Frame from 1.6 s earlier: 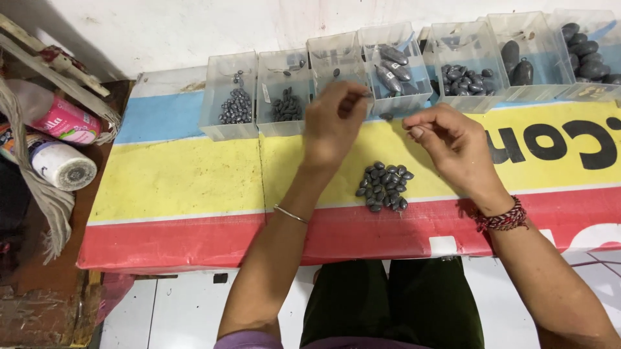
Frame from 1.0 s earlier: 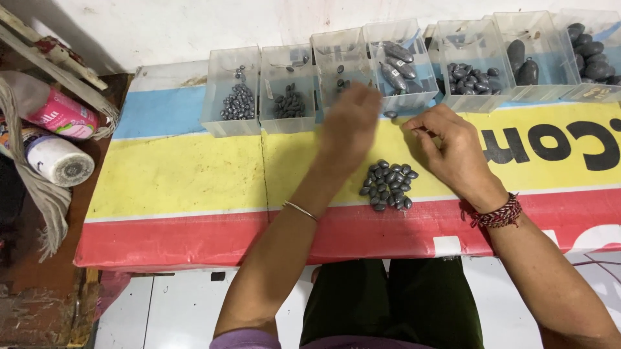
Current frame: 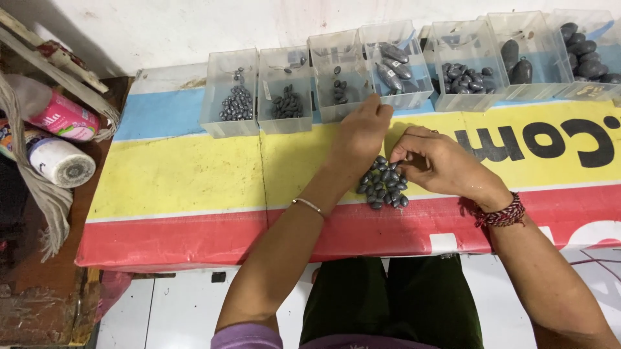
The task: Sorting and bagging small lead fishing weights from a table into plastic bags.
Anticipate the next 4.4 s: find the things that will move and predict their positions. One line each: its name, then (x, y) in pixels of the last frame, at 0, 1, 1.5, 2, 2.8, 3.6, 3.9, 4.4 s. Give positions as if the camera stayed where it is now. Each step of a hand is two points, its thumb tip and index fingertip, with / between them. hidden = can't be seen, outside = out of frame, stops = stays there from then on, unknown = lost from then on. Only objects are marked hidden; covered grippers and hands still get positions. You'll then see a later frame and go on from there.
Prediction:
small oval lead weight: (393, 166) (416, 125) (419, 127) (419, 128) (410, 131) (384, 117) (384, 117) hidden
left hand: (385, 122)/(383, 121) (406, 130)/(409, 113) (410, 132)/(412, 118) (409, 132)/(411, 119) (405, 135)/(405, 122) (343, 96)/(340, 96) (351, 110)/(347, 111) (337, 131)/(336, 124)
right hand: (400, 173)/(397, 162) (415, 134)/(419, 114) (416, 134)/(423, 118) (413, 136)/(424, 119) (409, 140)/(413, 122) (408, 134)/(407, 129) (405, 134)/(397, 126) (385, 140)/(378, 121)

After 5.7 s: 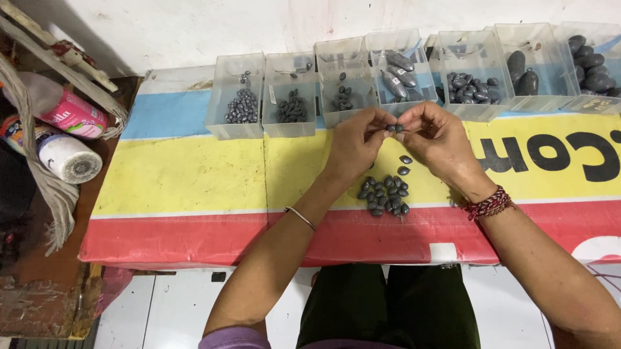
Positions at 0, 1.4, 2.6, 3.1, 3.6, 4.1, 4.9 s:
small oval lead weight: (365, 156) (365, 156) (365, 156) hidden hidden hidden (397, 128)
small oval lead weight: (369, 163) (369, 163) (369, 163) (369, 163) (380, 154) (390, 146) (404, 128)
left hand: (387, 130)/(394, 120) (397, 134)/(398, 122) (362, 113)/(359, 108) (365, 163)/(374, 155) (367, 155)/(368, 149) (391, 149)/(390, 138) (392, 122)/(388, 116)
right hand: (396, 139)/(397, 121) (396, 140)/(406, 122) (395, 144)/(390, 145) (404, 176)/(393, 168) (389, 158)/(386, 155) (397, 148)/(399, 137) (407, 136)/(406, 120)

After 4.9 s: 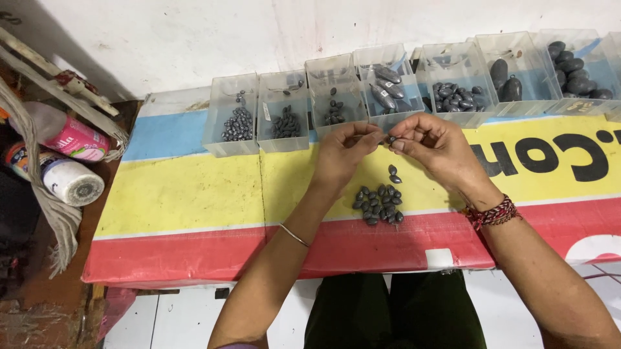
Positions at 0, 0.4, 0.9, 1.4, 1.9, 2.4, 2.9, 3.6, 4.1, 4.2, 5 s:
small oval lead weight: (392, 140) (392, 140) (396, 136) (397, 137) (403, 132) (401, 132) (398, 138) hidden hidden hidden hidden
small oval lead weight: (392, 170) (392, 170) (392, 170) (392, 170) (392, 170) (392, 170) (392, 170) (390, 171) (391, 167) (391, 165) (400, 145)
small oval lead weight: (396, 179) (396, 179) (396, 179) (396, 179) (396, 179) (396, 179) (396, 179) hidden hidden hidden (392, 145)
left hand: (381, 134)/(377, 129) (382, 134)/(381, 130) (393, 144)/(388, 129) (393, 143)/(388, 128) (387, 134)/(388, 122) (384, 131)/(387, 121) (389, 140)/(392, 133) (337, 118)/(335, 115) (385, 171)/(387, 156) (385, 169)/(387, 158) (391, 149)/(392, 142)
right hand: (395, 147)/(394, 131) (394, 147)/(394, 131) (400, 144)/(402, 127) (400, 144)/(402, 126) (405, 138)/(406, 122) (398, 138)/(404, 123) (389, 149)/(397, 137) (394, 181)/(387, 171) (401, 177)/(396, 162) (399, 177)/(397, 163) (403, 151)/(402, 139)

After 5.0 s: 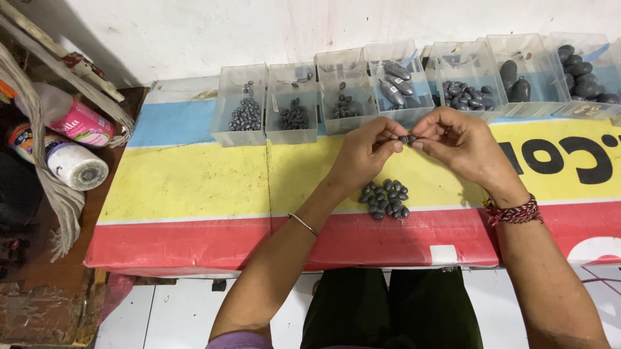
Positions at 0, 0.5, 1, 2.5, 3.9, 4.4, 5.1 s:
small oval lead weight: (411, 140) (415, 135) (415, 135) (401, 128) hidden hidden hidden
small oval lead weight: (404, 140) (406, 137) (406, 136) (393, 128) hidden hidden hidden
small oval lead weight: hidden hidden hidden hidden (397, 165) (410, 143) (416, 139)
left hand: (401, 144)/(403, 137) (405, 142)/(405, 134) (405, 141)/(406, 133) (398, 132)/(397, 121) (367, 178)/(377, 174) (400, 147)/(402, 132) (406, 144)/(407, 133)
right hand: (414, 146)/(413, 134) (417, 142)/(415, 129) (420, 138)/(414, 129) (406, 139)/(405, 124) (401, 171)/(392, 165) (411, 148)/(411, 139) (416, 143)/(417, 136)

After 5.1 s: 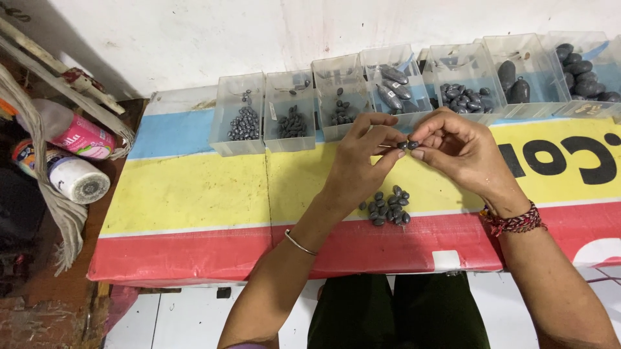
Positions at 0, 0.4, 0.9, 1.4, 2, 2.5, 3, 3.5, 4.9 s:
small oval lead weight: (412, 145) (415, 142) (414, 145) (421, 140) (414, 143) (398, 142) hidden hidden hidden
small oval lead weight: hidden hidden hidden hidden hidden hidden (363, 189) hidden (385, 144)
left hand: (402, 151)/(403, 140) (404, 148)/(403, 140) (402, 150)/(403, 136) (393, 139)/(398, 129) (399, 143)/(405, 134) (398, 147)/(397, 133) (337, 117)/(335, 113) (366, 176)/(357, 179) (386, 150)/(394, 123)
right hand: (412, 150)/(413, 143) (414, 149)/(415, 137) (414, 151)/(415, 141) (419, 146)/(419, 134) (412, 150)/(419, 141) (402, 148)/(401, 140) (388, 175)/(380, 171) (378, 197)/(376, 196) (403, 150)/(400, 135)

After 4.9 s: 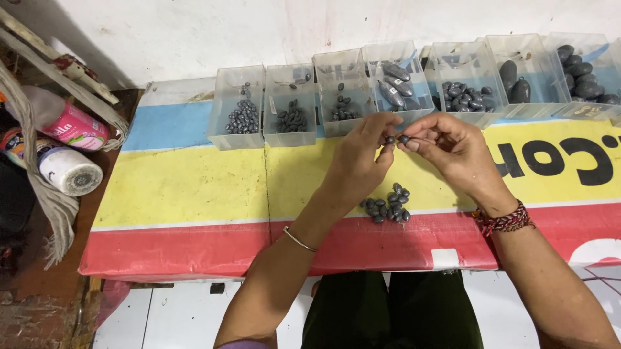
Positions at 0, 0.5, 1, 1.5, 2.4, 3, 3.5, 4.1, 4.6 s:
small oval lead weight: (390, 140) (398, 137) (403, 134) (404, 134) (368, 116) hidden hidden hidden hidden
small oval lead weight: hidden hidden hidden hidden hidden hidden hidden (406, 164) (413, 146)
left hand: (389, 146)/(398, 119) (397, 143)/(406, 121) (401, 137)/(406, 124) (400, 136)/(405, 125) (372, 124)/(373, 112) (350, 110)/(349, 112) (392, 199)/(390, 198) (388, 187)/(387, 186) (403, 152)/(399, 142)
right hand: (407, 147)/(404, 131) (411, 141)/(412, 129) (417, 139)/(419, 127) (413, 141)/(415, 127) (395, 150)/(388, 130) (399, 178)/(386, 172) (406, 186)/(398, 187) (410, 166)/(401, 160) (418, 148)/(409, 139)

